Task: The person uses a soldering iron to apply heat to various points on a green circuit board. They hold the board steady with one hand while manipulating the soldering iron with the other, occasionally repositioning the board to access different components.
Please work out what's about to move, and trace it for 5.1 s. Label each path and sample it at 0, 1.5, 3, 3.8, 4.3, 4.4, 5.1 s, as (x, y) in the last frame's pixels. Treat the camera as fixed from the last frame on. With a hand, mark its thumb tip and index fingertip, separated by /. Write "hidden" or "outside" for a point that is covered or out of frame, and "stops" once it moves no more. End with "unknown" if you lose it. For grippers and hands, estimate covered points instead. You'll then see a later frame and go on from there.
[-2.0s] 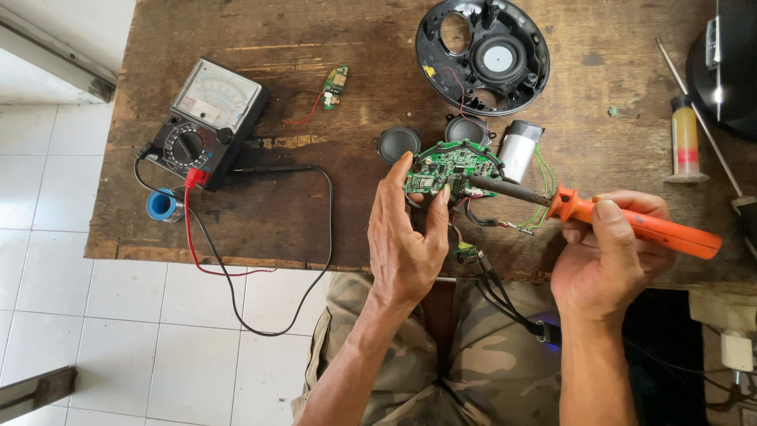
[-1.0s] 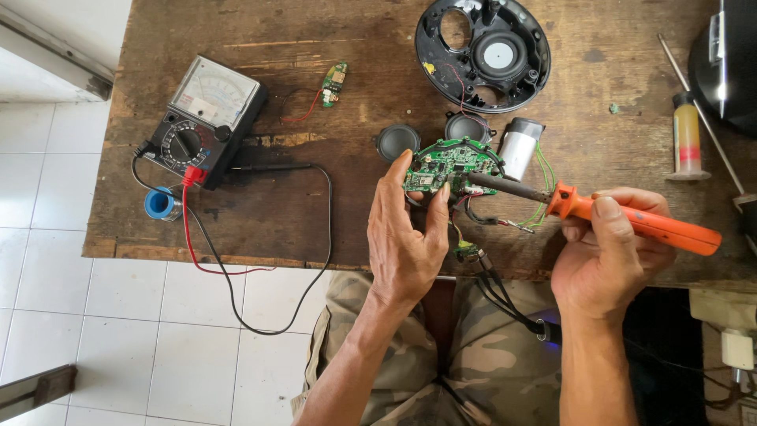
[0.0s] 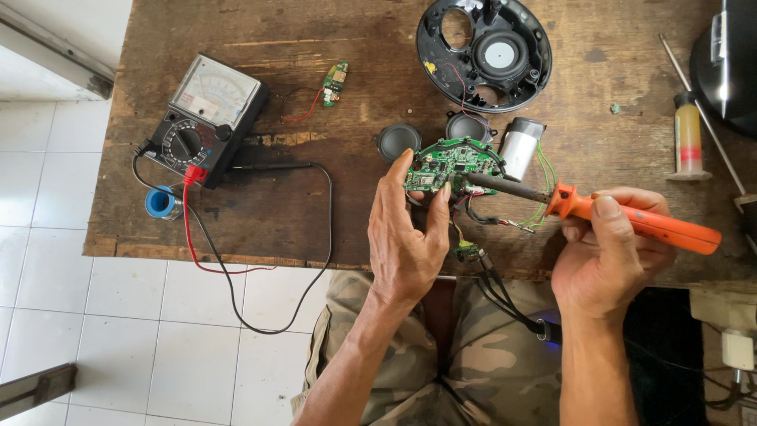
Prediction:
right hand: (605, 202)/(605, 209) (603, 201)/(605, 210) (601, 201)/(603, 210) (601, 201)/(603, 209) (623, 202)/(620, 208) (627, 201)/(625, 207) (618, 202)/(615, 212)

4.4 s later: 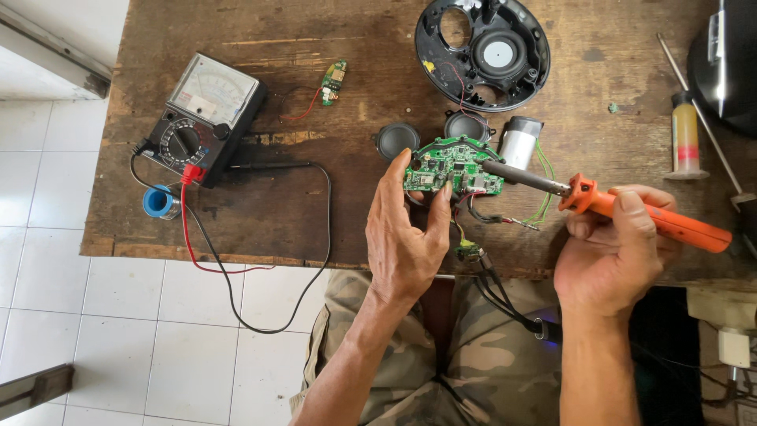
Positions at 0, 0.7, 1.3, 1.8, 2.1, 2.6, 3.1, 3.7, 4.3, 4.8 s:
right hand: (626, 200)/(623, 206) (617, 201)/(613, 210) (608, 198)/(607, 208) (607, 198)/(606, 208) (609, 198)/(608, 208) (608, 198)/(608, 208) (608, 200)/(608, 209) (611, 199)/(611, 210) stops

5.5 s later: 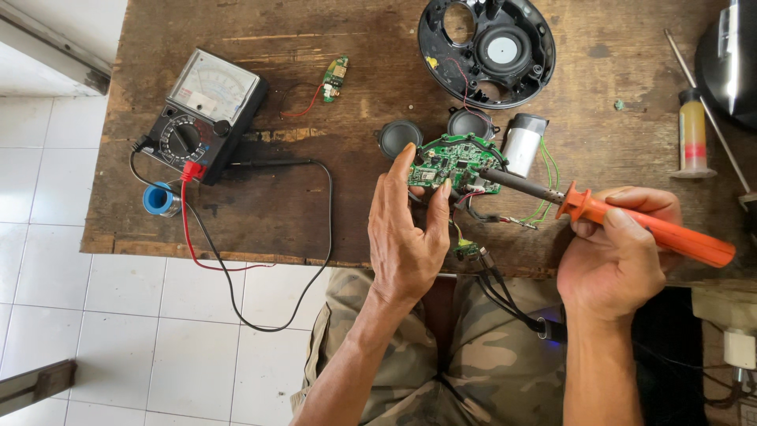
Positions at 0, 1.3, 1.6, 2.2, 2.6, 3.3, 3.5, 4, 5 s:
orange-handled soldering iron: (601, 212) (602, 190) (599, 191) (593, 192) stops
right hand: (615, 219)/(619, 211) (614, 194)/(614, 184) (612, 189)/(612, 187) (602, 189)/(604, 188) stops

